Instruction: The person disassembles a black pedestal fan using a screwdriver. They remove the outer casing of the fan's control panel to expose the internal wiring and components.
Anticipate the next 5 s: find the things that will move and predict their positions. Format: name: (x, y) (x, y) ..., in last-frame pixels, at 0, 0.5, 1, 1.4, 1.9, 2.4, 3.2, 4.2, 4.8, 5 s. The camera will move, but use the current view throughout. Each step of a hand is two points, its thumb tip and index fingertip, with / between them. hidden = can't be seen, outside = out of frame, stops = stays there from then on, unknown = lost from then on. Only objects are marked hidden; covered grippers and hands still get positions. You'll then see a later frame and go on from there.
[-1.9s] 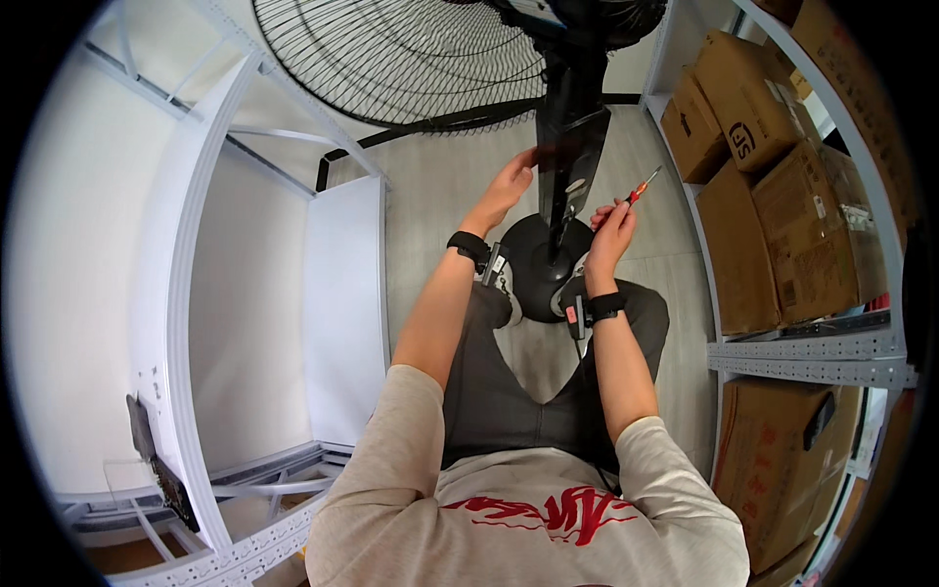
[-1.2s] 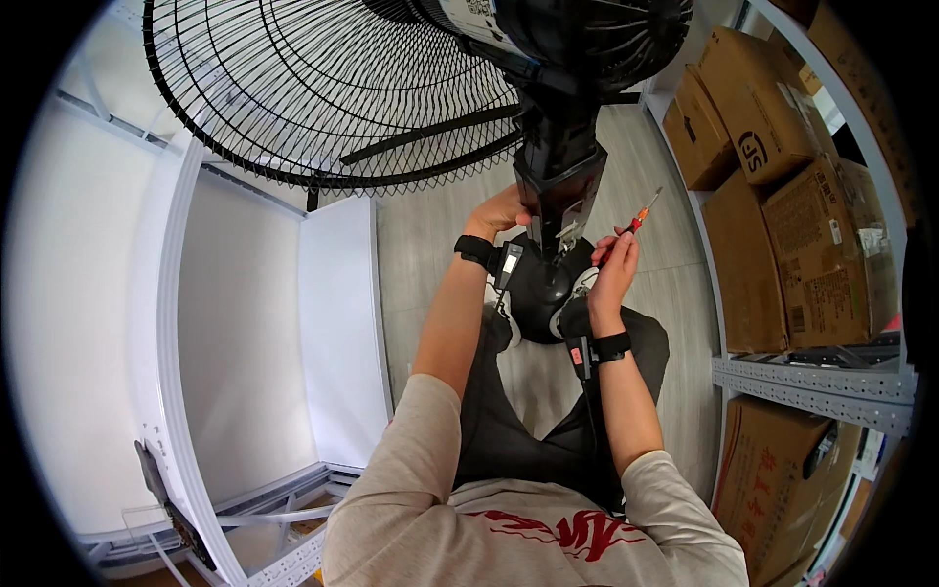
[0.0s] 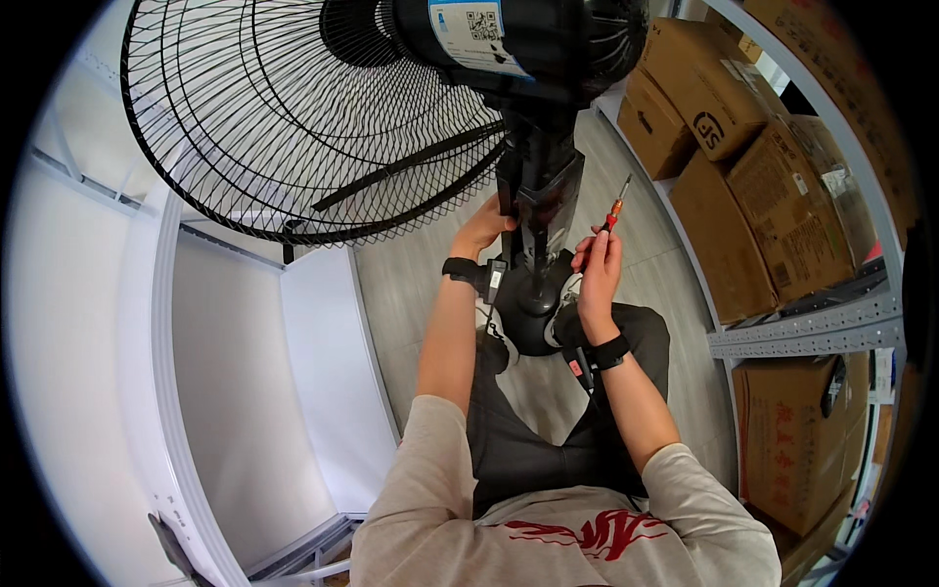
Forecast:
red and black screwdriver: (612, 219) (619, 228) (612, 248) (544, 279) (619, 255) (580, 234) (602, 248) (488, 326) (489, 338) (489, 338)
black fan control panel casing: (508, 198) (502, 218) (421, 282) (439, 316) (452, 310) (450, 313) (456, 314) (458, 330) (462, 316) (463, 316)
left hand: (518, 226)/(529, 194) (520, 267)/(494, 198) (438, 305)/(421, 270) (383, 316)/(421, 282) (393, 308)/(436, 280) (391, 309)/(429, 282) (397, 303)/(435, 280) (407, 321)/(451, 298) (443, 314)/(446, 295) (443, 312)/(448, 294)
right hand: (605, 233)/(592, 227) (610, 243)/(597, 235) (604, 272)/(593, 255) (553, 301)/(549, 277) (609, 275)/(601, 266) (573, 240)/(568, 247) (593, 248)/(583, 254) (499, 336)/(492, 320) (497, 337)/(497, 329) (497, 338)/(496, 329)

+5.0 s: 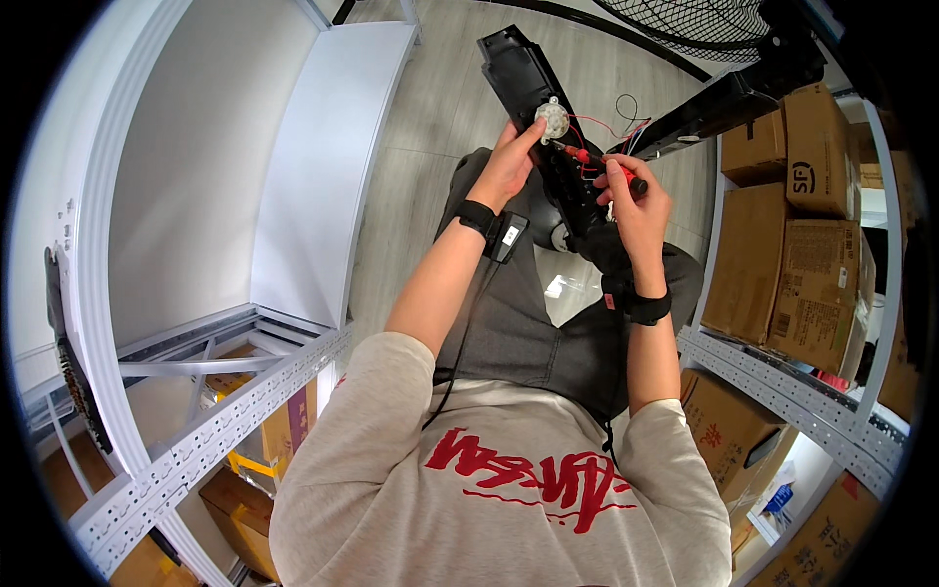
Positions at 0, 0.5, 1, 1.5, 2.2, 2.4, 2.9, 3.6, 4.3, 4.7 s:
red and black screwdriver: (597, 161) (592, 165) (585, 148) (585, 144) (584, 141) (580, 135) (579, 131) (586, 135) (585, 141) (594, 140)
black fan control panel casing: (552, 135) (553, 139) (556, 141) (555, 143) (556, 144) (555, 146) (555, 146) (557, 149) (563, 155) (563, 159)
left hand: (538, 118)/(547, 108) (540, 120)/(550, 111) (546, 120)/(552, 111) (545, 118)/(552, 111) (548, 118)/(556, 112) (544, 117)/(555, 111) (546, 117)/(553, 113) (548, 118)/(555, 113) (552, 124)/(517, 99) (558, 129)/(539, 91)
right hand: (611, 165)/(606, 160) (602, 171)/(600, 165) (592, 138)/(601, 140) (598, 140)/(619, 138) (606, 125)/(629, 136) (598, 127)/(611, 122) (596, 125)/(604, 116) (595, 133)/(605, 118) (594, 137)/(601, 120) (614, 139)/(613, 119)

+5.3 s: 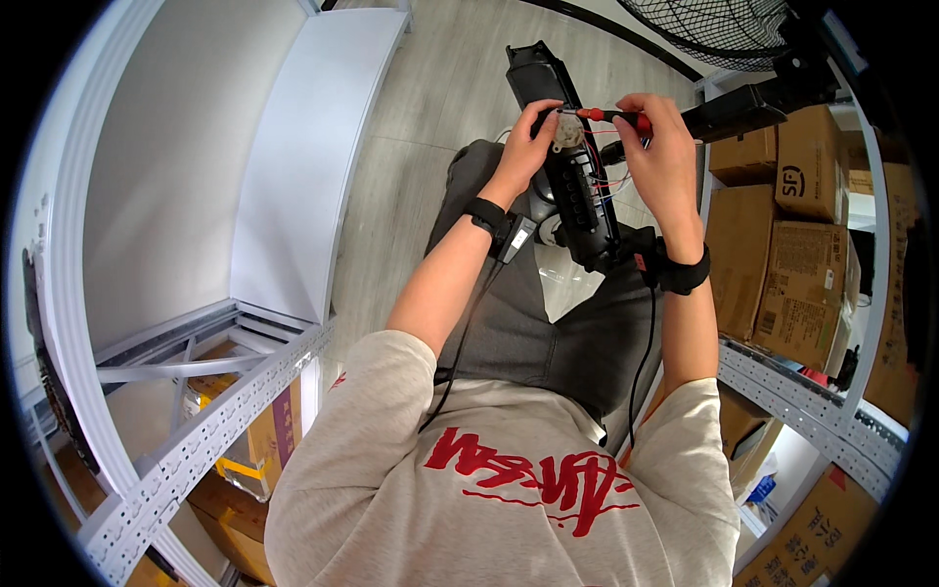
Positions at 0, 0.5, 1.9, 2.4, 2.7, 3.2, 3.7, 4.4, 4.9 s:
left hand: (557, 117)/(560, 109) (545, 111)/(548, 107) (565, 128)/(542, 88) stops
right hand: (624, 121)/(628, 104) (633, 124)/(638, 109) (626, 119)/(631, 109) (629, 112)/(636, 106) (627, 110)/(635, 105) (608, 105)/(608, 98) (619, 98)/(642, 107) (629, 96)/(656, 126) (630, 100)/(645, 105)

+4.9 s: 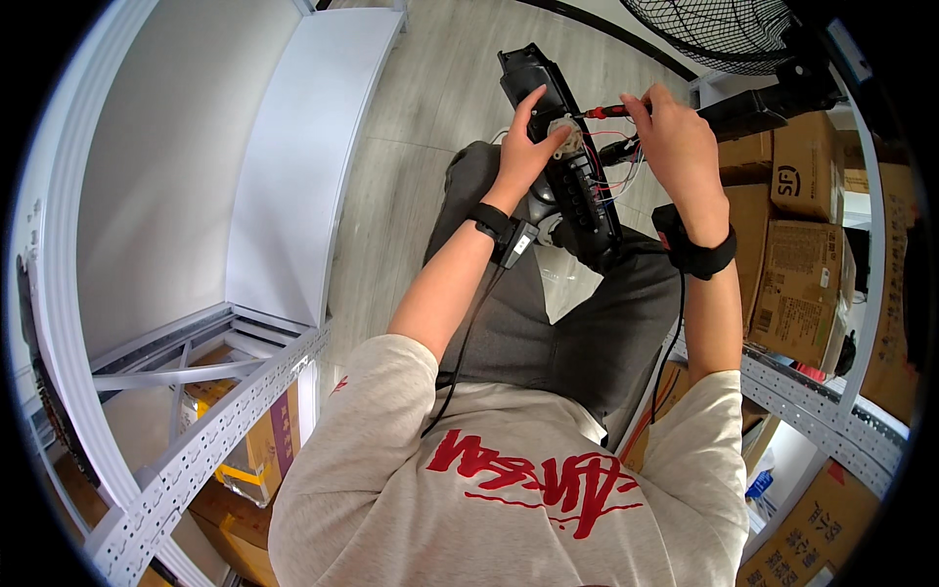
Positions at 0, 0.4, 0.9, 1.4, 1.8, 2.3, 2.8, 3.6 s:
right hand: (634, 104)/(650, 108) (636, 100)/(653, 111) (632, 104)/(647, 105) (625, 102)/(635, 94) (620, 99)/(627, 88) (630, 103)/(625, 87) (639, 107)/(634, 87) (638, 110)/(636, 94)

